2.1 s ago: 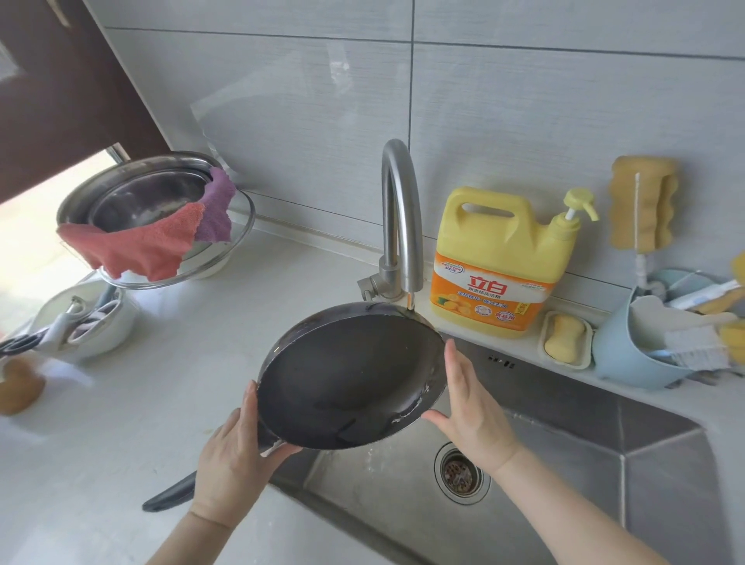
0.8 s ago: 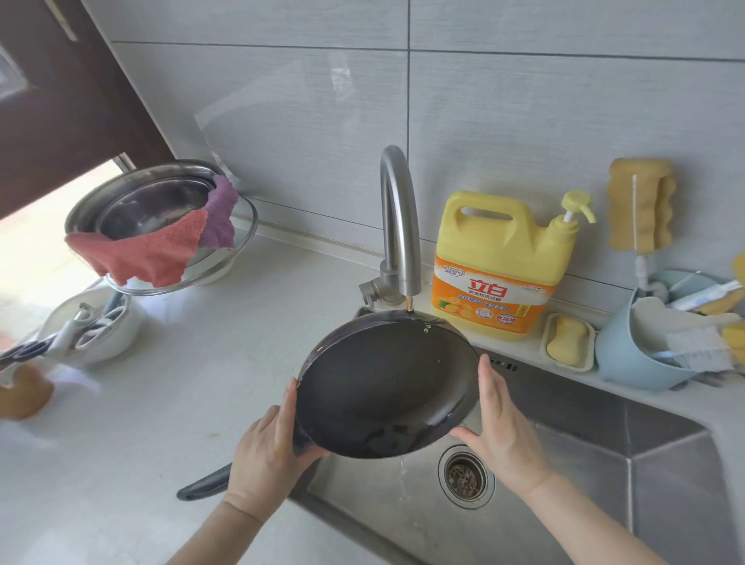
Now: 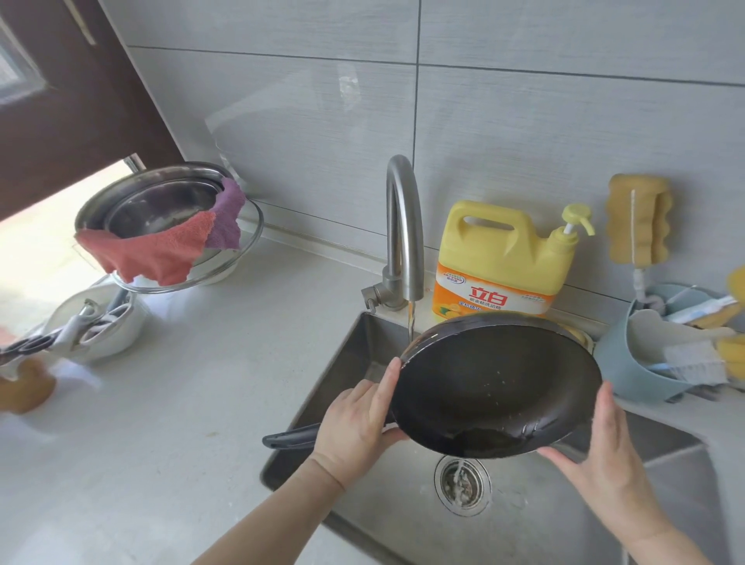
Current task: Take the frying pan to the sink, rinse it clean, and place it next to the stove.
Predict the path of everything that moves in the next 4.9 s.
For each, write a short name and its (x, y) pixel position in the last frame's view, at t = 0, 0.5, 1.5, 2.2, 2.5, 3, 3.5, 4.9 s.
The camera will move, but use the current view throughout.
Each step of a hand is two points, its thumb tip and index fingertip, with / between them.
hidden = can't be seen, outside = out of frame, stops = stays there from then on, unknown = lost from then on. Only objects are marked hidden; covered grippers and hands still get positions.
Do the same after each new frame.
black frying pan: (495, 386) (444, 381) (461, 393) (381, 385) (373, 391) (477, 392) (429, 445) (449, 385)
left hand: (409, 427)/(380, 347) (376, 424)/(336, 345) (382, 420)/(342, 354) (322, 430)/(279, 365) (325, 438)/(282, 379) (417, 432)/(396, 336) (346, 443)/(371, 413) (382, 418)/(383, 312)
right hand: (531, 441)/(601, 373) (491, 447)/(535, 358) (510, 473)/(553, 370) (442, 438)/(473, 352) (437, 451)/(463, 358) (528, 462)/(573, 364) (520, 512)/(490, 430) (500, 468)/(535, 358)

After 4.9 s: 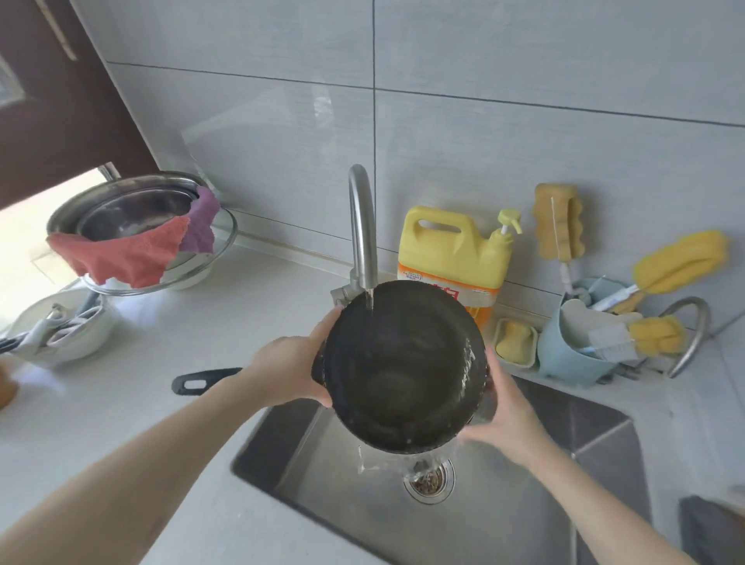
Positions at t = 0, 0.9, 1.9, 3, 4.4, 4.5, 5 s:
black frying pan: (404, 367) (623, 263) (483, 465) (462, 493) (463, 477) (470, 473) (603, 354)
left hand: (344, 399)/(345, 303) (436, 302)/(392, 221) (418, 483)/(430, 398) (331, 315)/(334, 313) (400, 500)/(416, 416) (404, 494)/(420, 405) (457, 392)/(438, 256)
right hand: (450, 440)/(478, 341) (658, 349)/outside (528, 546)/(565, 456) (496, 554)/(530, 480) (506, 554)/(537, 462) (517, 554)/(551, 460) (660, 474)/outside

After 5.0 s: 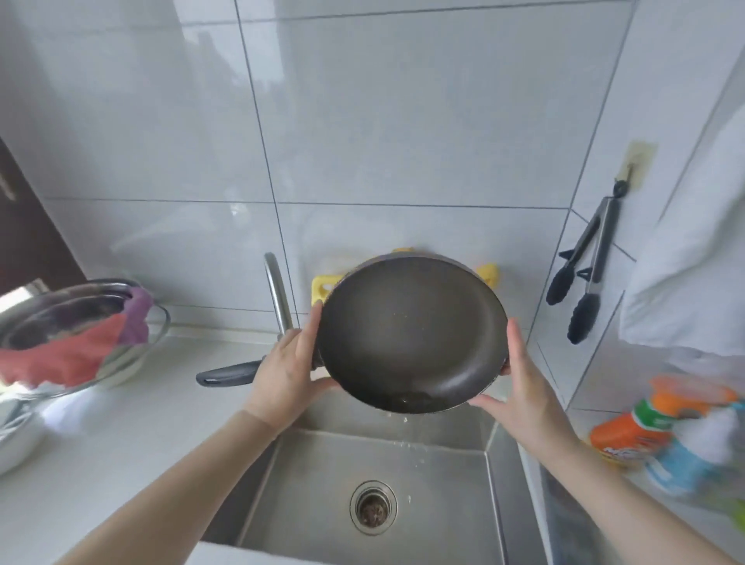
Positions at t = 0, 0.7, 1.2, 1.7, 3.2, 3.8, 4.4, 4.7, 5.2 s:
black frying pan: (412, 333) (464, 165) (454, 174) (420, 322) hidden hidden hidden hidden hidden
left hand: (349, 383)/(317, 297) (361, 242)/(314, 150) (360, 244)/(321, 142) (339, 345)/(366, 291) outside unknown
right hand: (464, 399)/(516, 319) (524, 250)/(603, 151) (512, 261)/(589, 154) (500, 353)/(483, 280) unknown

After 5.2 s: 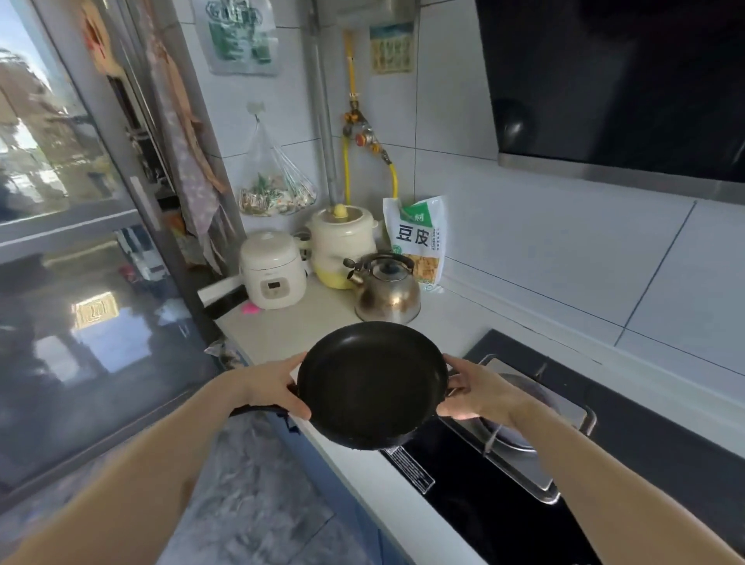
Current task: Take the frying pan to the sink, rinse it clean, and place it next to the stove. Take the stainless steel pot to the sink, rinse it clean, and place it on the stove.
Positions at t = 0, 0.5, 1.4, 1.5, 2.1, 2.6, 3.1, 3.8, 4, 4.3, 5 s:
black frying pan: (372, 384) (360, 364) (364, 371) (364, 371) (364, 372) (364, 372) hidden hidden hidden hidden hidden
left hand: (310, 417)/(321, 353) (314, 392)/(333, 344) (319, 397)/(334, 348) (321, 397)/(334, 348) (353, 326)/(332, 300) (601, 319)/(559, 271) unknown
right hand: (434, 413)/(427, 358) (408, 398)/(405, 354) (403, 407)/(412, 362) (403, 406)/(414, 361) (457, 363)/(496, 344) outside unknown

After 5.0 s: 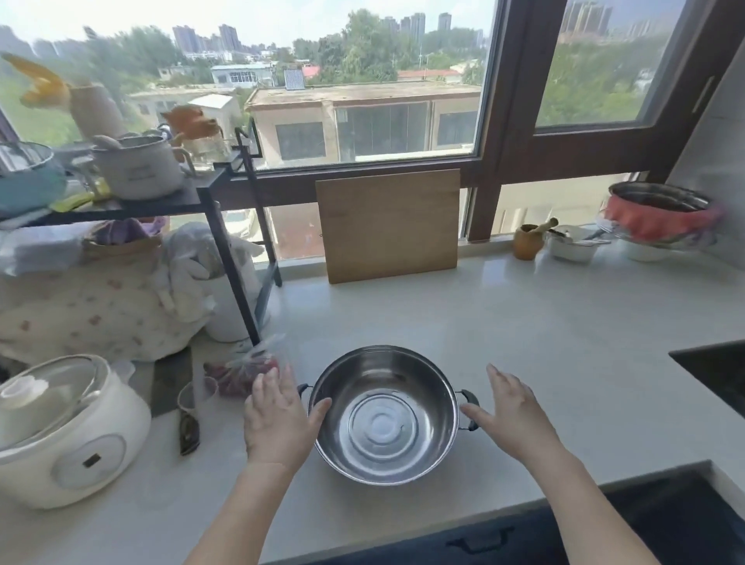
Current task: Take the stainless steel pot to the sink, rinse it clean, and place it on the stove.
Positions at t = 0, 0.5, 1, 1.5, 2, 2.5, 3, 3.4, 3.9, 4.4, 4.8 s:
stainless steel pot with two black handles: (384, 415) (384, 418) (385, 414) (512, 358) outside outside outside outside outside stops
left hand: (325, 389)/(279, 354) (335, 439)/(316, 367) (326, 447)/(332, 362) (455, 370)/(462, 300) (725, 379)/(725, 312) outside outside (732, 430)/outside (713, 433)/(735, 394) outside outside
right hand: (463, 399)/(492, 361) (455, 452)/(452, 379) (451, 450)/(443, 368) (589, 412)/(587, 337) outside outside outside outside outside stops

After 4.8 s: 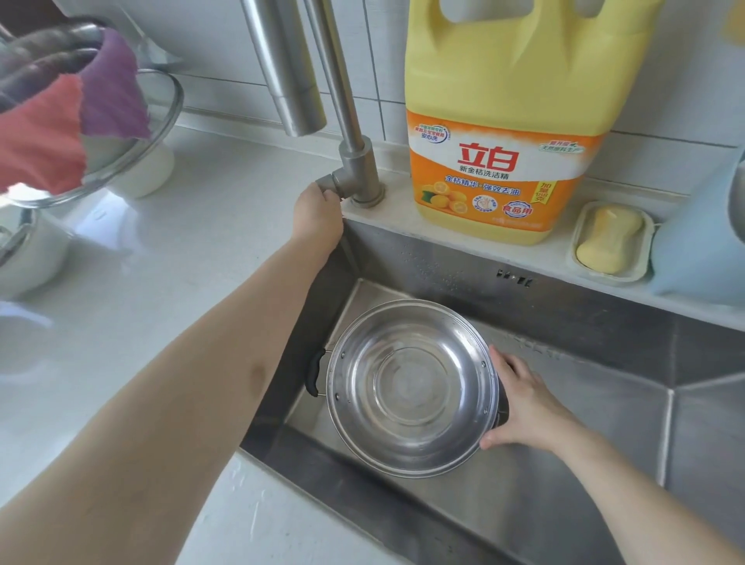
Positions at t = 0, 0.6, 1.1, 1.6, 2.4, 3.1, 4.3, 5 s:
stainless steel pot with two black handles: (412, 388) (412, 388) (413, 390) (396, 366) (358, 342) (579, 295) (349, 356) (398, 368)
left hand: (321, 198)/(334, 203) (352, 328)/(337, 298) (333, 411)/(340, 333) (289, 371)/(327, 261) (203, 365)/(244, 180) (387, 326)/(318, 220) (187, 348)/(264, 204) (243, 437)/(300, 280)
right hand: (475, 447)/(491, 340) (476, 447)/(493, 339) (484, 453)/(492, 346) (489, 458)/(505, 324) (499, 480)/(523, 261) outside (501, 455)/(495, 286) (614, 402)/(510, 197)

